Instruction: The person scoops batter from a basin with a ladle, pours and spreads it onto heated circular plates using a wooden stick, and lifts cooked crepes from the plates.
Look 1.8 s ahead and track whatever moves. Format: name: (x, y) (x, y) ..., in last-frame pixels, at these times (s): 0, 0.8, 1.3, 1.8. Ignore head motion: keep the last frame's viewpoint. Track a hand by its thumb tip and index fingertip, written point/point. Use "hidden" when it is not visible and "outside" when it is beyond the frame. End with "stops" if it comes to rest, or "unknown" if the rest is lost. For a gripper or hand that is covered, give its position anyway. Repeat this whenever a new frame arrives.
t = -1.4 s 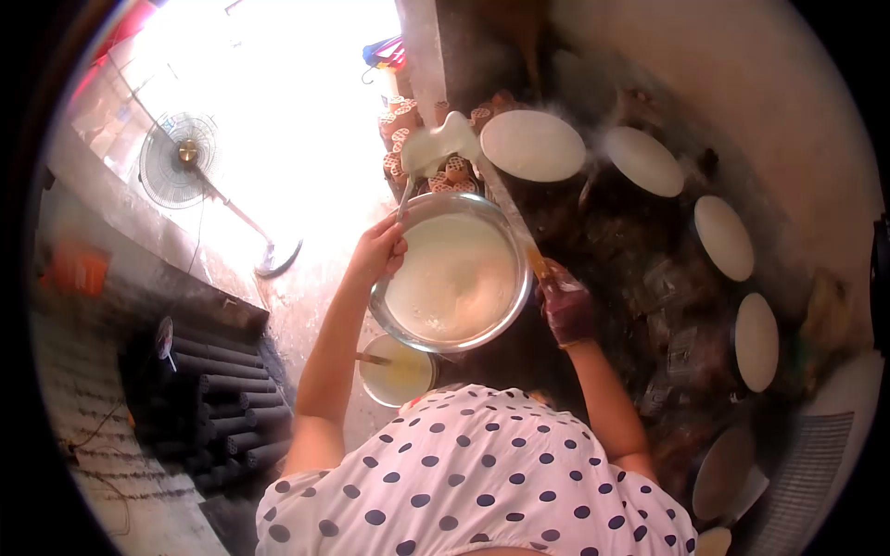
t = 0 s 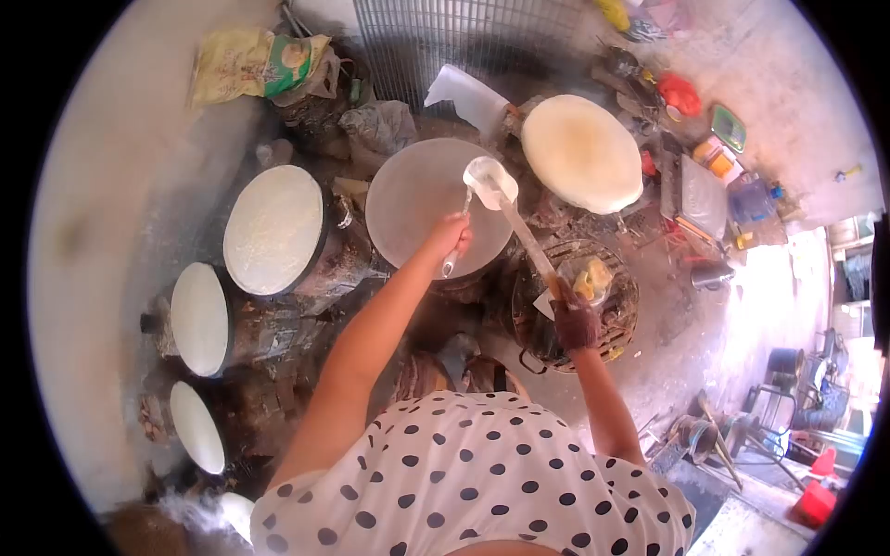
metal ladle: (469, 200) (327, 119) (296, 247) (297, 272)
flat wooden spreading stick: (526, 238) (482, 203) (454, 182) (442, 176)
left hand: (469, 216)/(476, 215) (338, 187)/(336, 166) (296, 287)/(305, 271) (300, 314)/(308, 297)
right hand: (558, 303)/(564, 278) (473, 258)/(487, 246) (471, 234)/(477, 218) (467, 225)/(475, 208)

